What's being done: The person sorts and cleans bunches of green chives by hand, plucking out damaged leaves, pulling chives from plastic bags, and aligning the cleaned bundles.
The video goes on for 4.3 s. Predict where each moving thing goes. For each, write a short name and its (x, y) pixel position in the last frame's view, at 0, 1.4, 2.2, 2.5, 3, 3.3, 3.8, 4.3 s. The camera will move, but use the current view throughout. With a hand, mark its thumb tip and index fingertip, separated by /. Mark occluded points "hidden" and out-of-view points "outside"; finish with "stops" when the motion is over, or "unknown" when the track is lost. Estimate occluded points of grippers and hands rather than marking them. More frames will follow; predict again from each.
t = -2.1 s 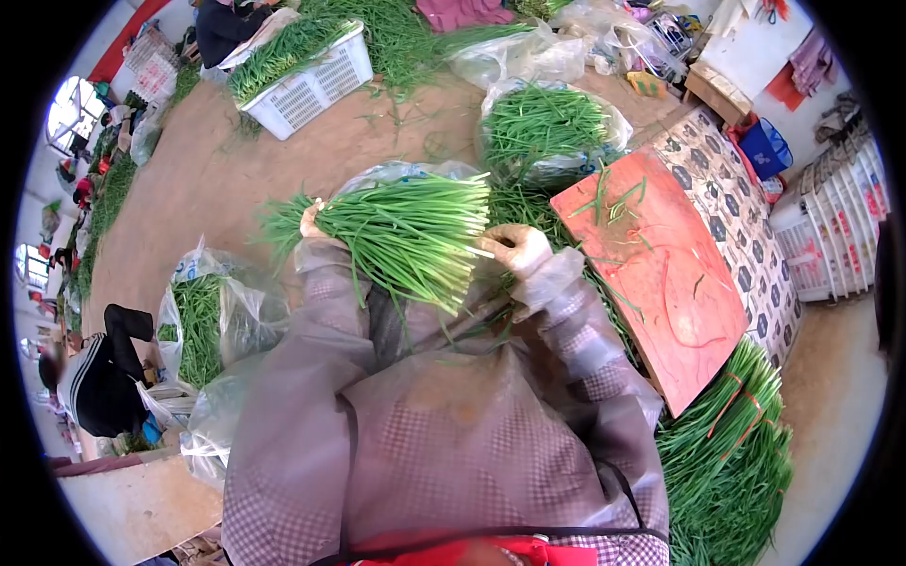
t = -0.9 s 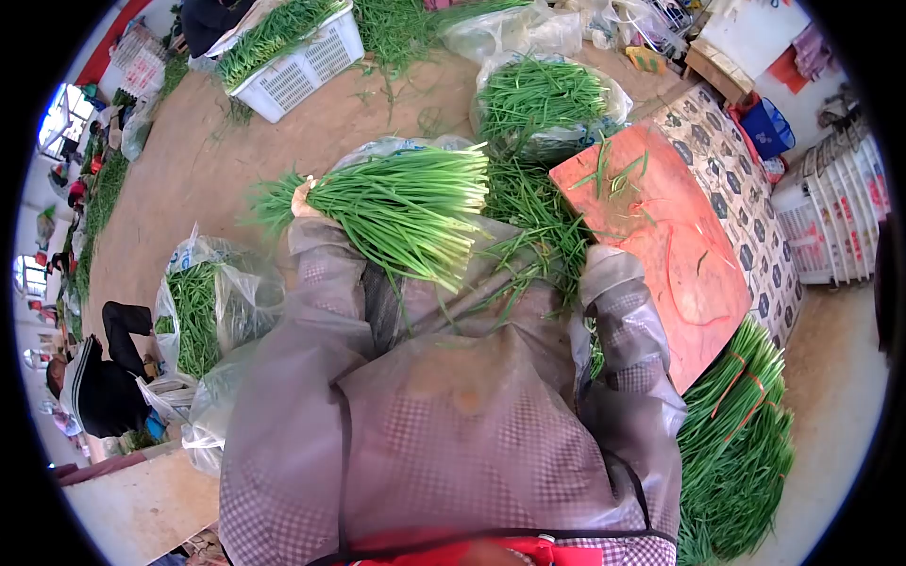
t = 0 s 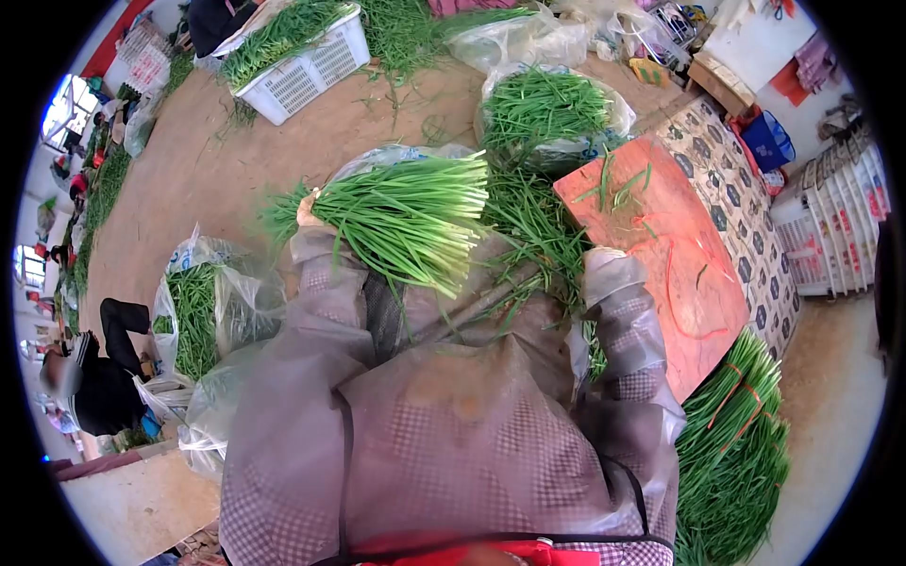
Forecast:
bunch of green chives: (396, 212) (405, 203) (400, 196) (408, 195) (403, 201) (397, 203) (400, 209) (389, 208)
left hand: (311, 191)/(323, 186) (328, 195)/(346, 182) (317, 200)/(336, 183) (326, 196)/(349, 178) (316, 194)/(330, 183) (310, 192)/(324, 187) (304, 189)/(314, 189) (284, 187)/(288, 187)
right hand: (571, 265)/(585, 252) (463, 285)/(470, 238) (537, 212)/(529, 223) (451, 243)/(457, 210) (527, 244)/(515, 243) (474, 255)/(485, 235) (458, 282)/(453, 259) (545, 278)/(554, 226)

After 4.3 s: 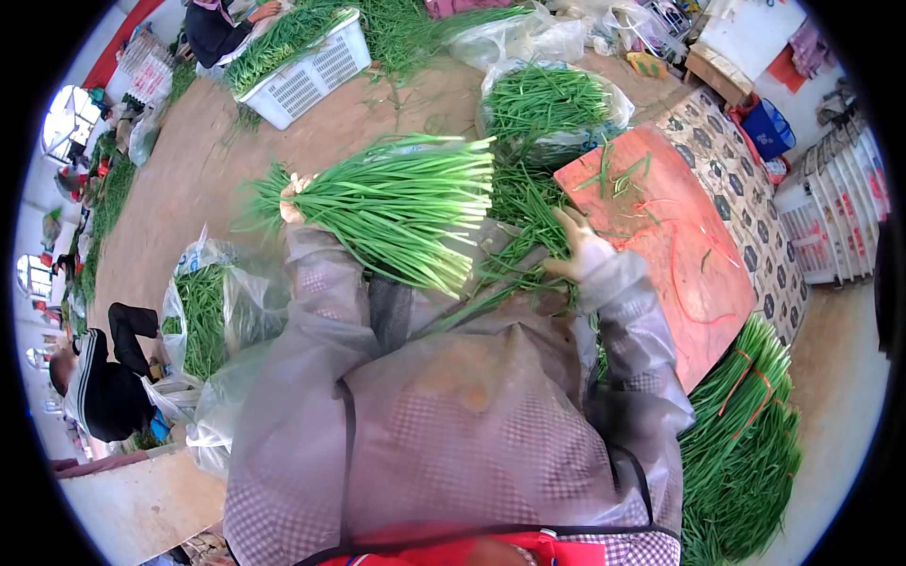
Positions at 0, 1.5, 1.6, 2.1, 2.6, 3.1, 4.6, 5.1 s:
left hand: (291, 185)/(295, 184) (308, 175)/(309, 169) (308, 177)/(310, 170) (321, 173)/(324, 176) (309, 166)/(313, 166) (314, 177)/(313, 179) (329, 195)/(341, 190) (338, 192)/(350, 186)
right hand: (548, 264)/(556, 212) (451, 249)/(431, 230) (441, 244)/(435, 235) (553, 282)/(550, 288) (464, 250)/(470, 220) (537, 214)/(531, 227) (469, 214)/(460, 204) (491, 206)/(496, 181)

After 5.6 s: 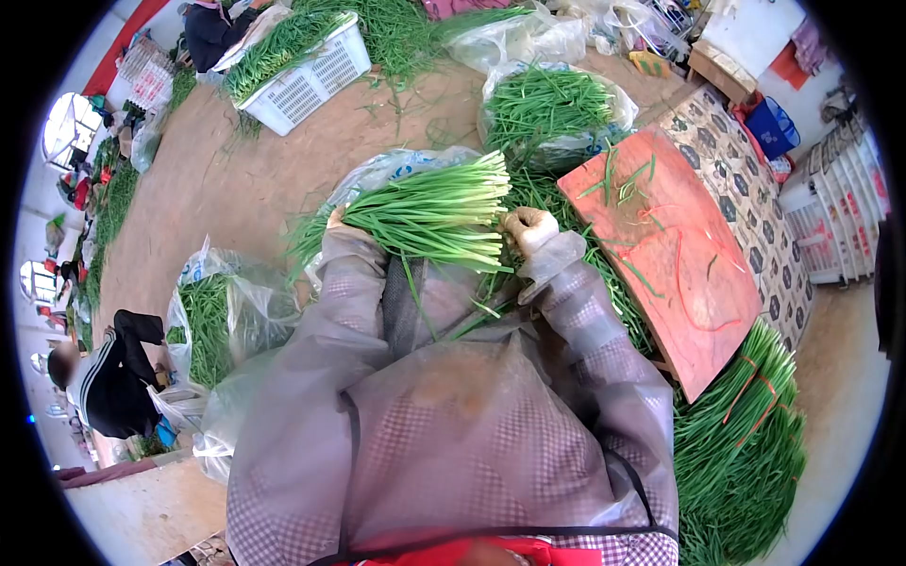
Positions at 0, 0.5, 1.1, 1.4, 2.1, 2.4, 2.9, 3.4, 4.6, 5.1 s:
bunch of green chives: (422, 209) (413, 209) (417, 205) (410, 208) (404, 187) (406, 196) (410, 199) (397, 203) (397, 196) (382, 124)
left hand: (342, 205)/(355, 199) (339, 207)/(352, 200) (337, 199)/(350, 191) (312, 181)/(330, 174) (285, 153)/(293, 153) (291, 150)/(300, 148) (299, 151)/(305, 147) (282, 157)/(284, 145) (278, 132)/(283, 118) (263, 76)/(267, 82)
right hand: (502, 215)/(499, 229) (500, 263)/(499, 272) (513, 243)/(524, 198) (475, 240)/(479, 200) (557, 266)/(565, 237) (526, 232)/(522, 240) (505, 225)/(491, 205) (555, 267)/(555, 258) (558, 204)/(564, 203) (530, 269)/(524, 244)

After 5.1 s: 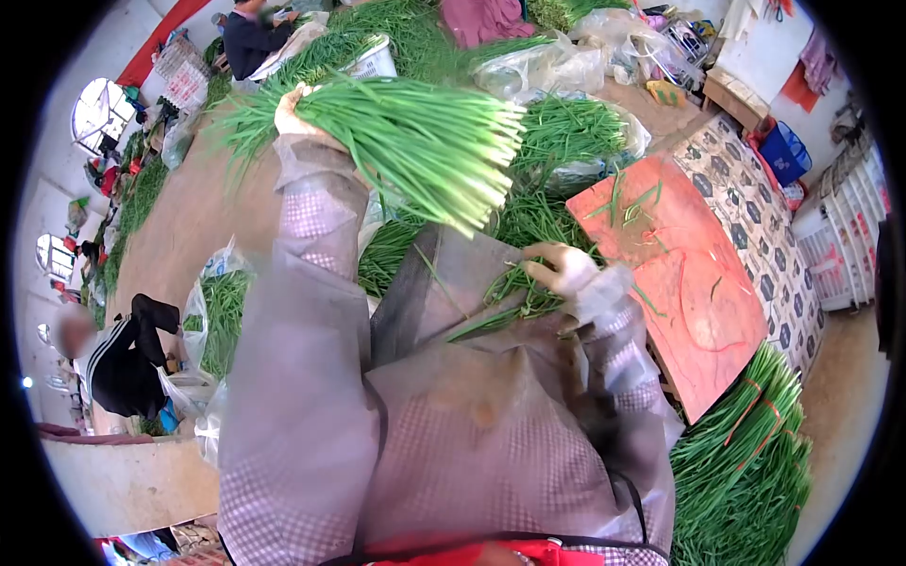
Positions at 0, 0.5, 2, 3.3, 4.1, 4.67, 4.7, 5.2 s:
bunch of green chives: (402, 139) (432, 128) (450, 128) (469, 147) (430, 171) (422, 185) (422, 186) (439, 200)
left hand: (301, 87)/(304, 93) (326, 74)/(339, 70) (344, 83)/(358, 76) (372, 102)/(391, 92) (370, 134)/(375, 136) (377, 146)/(381, 150) (378, 146)/(382, 151) (360, 158)/(368, 158)
right hand: (528, 275)/(525, 253) (490, 223)/(481, 219) (510, 211)/(500, 201) (493, 359)/(484, 350) (490, 200)/(490, 195) (464, 210)/(460, 196) (463, 209)/(459, 196) (512, 224)/(507, 222)

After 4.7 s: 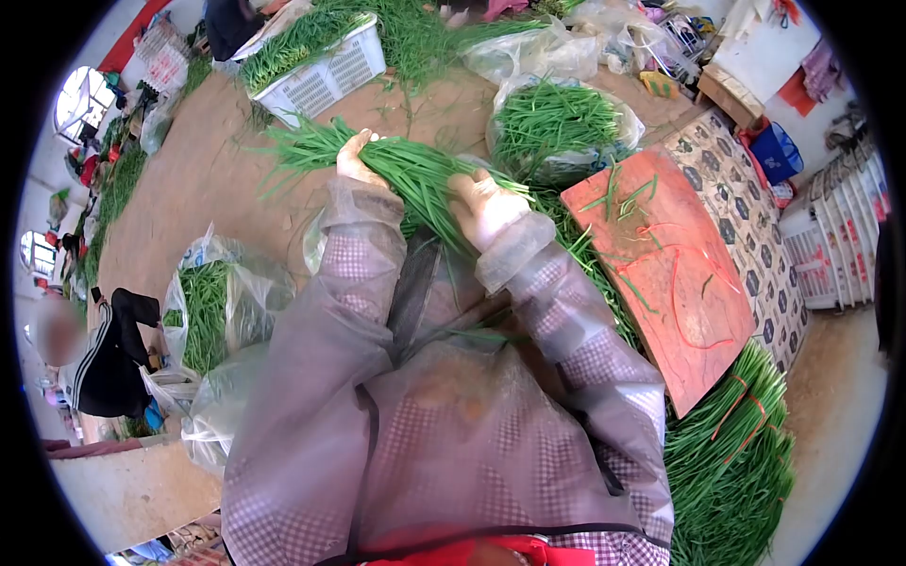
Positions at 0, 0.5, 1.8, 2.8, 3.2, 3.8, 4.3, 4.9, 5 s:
bunch of green chives: (413, 174) (431, 189) (431, 165) (404, 131) (454, 119) (466, 287) (460, 280) (458, 256) (460, 258)
left hand: (367, 132)/(370, 136) (347, 144)/(356, 144) (329, 134)/(336, 135) (300, 106)/(306, 105) (340, 65)/(344, 62) (401, 360)/(430, 359) (354, 308)/(387, 301) (484, 198)/(500, 198) (486, 205)/(505, 209)
right hand: (461, 204)/(457, 190) (522, 229)/(516, 226) (508, 225)/(498, 219) (619, 285)/(624, 272) (530, 208)/(479, 178) (563, 231)/(524, 214) (545, 211)/(517, 194) (514, 182)/(502, 154) (510, 187)/(505, 143)

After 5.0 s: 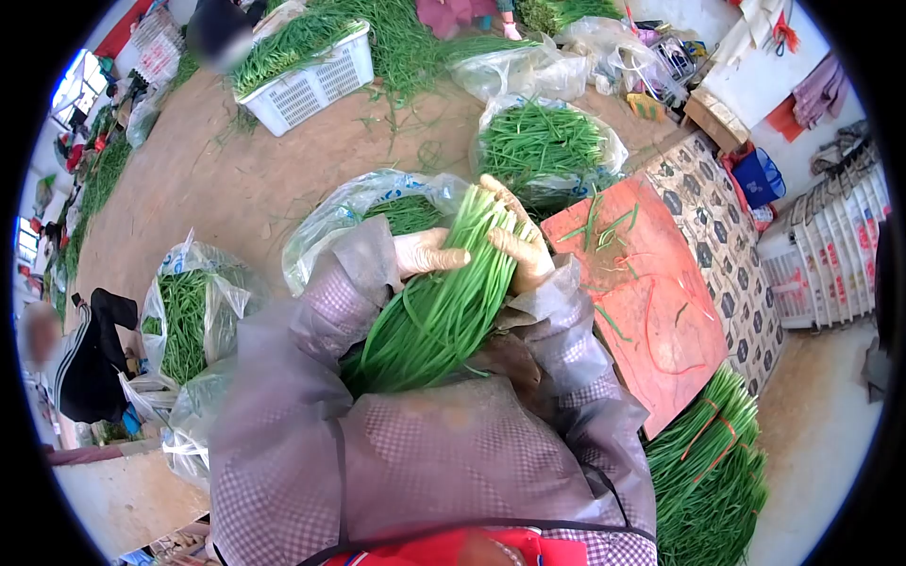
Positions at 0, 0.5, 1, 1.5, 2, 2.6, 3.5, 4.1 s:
bunch of green chives: (442, 300) (444, 326) (442, 320) (440, 321) (552, 231) (591, 242) (599, 187) (601, 190)
left hand: (471, 254)/(488, 249) (472, 292)/(503, 275) (468, 253)/(464, 243) (461, 238)/(461, 244) (478, 320)/(478, 312) (452, 305)/(461, 306) (400, 179)/(405, 179) (510, 270)/(510, 267)
right hand: (495, 233)/(492, 184) (488, 262)/(477, 197) (477, 249)/(484, 190) (477, 248)/(478, 205) (643, 143)/(651, 114) (710, 151)/(693, 91) (735, 114)/(740, 79) (751, 132)/(750, 87)

